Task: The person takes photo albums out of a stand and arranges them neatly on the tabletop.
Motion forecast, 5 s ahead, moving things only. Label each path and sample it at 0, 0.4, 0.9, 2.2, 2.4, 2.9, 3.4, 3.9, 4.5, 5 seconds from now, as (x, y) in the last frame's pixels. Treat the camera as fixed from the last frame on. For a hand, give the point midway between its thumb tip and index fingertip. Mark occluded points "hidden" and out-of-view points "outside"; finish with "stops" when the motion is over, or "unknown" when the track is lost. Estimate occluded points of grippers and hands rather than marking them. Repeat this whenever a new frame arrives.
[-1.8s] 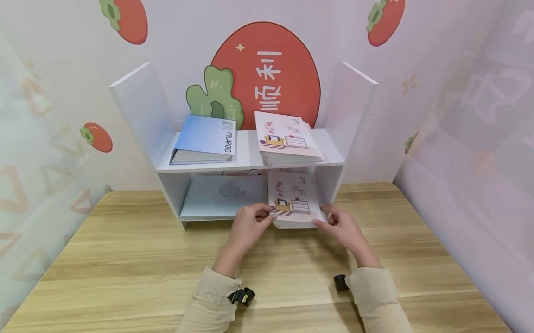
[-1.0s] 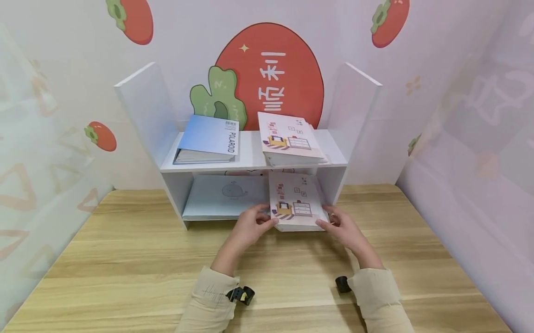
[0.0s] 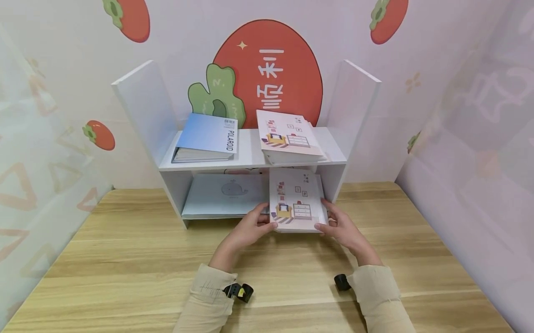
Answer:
pink illustrated photo album: (296, 199) (296, 200) (296, 201) (291, 197) (288, 197) (279, 199) (270, 202) (260, 204) (245, 214) (233, 221)
left hand: (274, 213) (272, 214) (273, 215) (265, 211) (262, 210) (253, 214) (242, 217) (231, 220) (215, 231) (203, 237)
right hand: (320, 213) (320, 214) (319, 214) (316, 212) (314, 211) (304, 214) (295, 216) (284, 220) (269, 230) (259, 236)

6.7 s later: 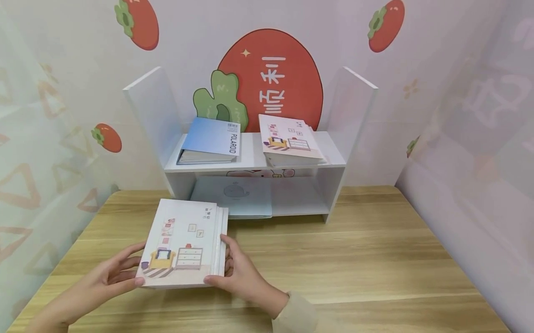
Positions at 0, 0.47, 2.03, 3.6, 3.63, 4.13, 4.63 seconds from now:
pink illustrated photo album: (183, 242) (169, 247) (153, 263) (150, 269) stops
left hand: (141, 262) (124, 265) unknown
right hand: (212, 257) (197, 261) (173, 274) (176, 283) (178, 282) (186, 278) (201, 270)

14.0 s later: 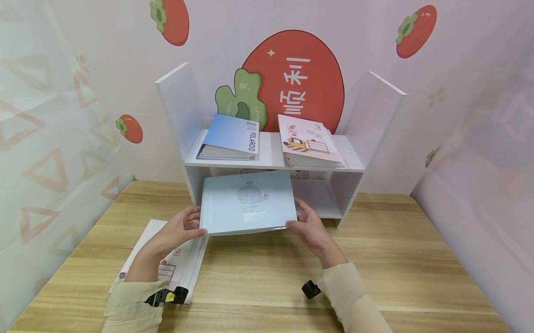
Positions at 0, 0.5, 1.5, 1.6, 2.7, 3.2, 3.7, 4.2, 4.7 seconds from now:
light blue whale photo album: (248, 203) (247, 206) (249, 217) (249, 217) (249, 233) (247, 243) (247, 248) (246, 252) (246, 254)
left hand: (203, 219) (201, 223) (202, 234) (202, 234) (201, 246) (198, 255) (198, 260) (197, 264) (197, 267)
right hand: (289, 210) (288, 215) (290, 226) (290, 227) (291, 245) (288, 255) (289, 260) (287, 264) (286, 265)

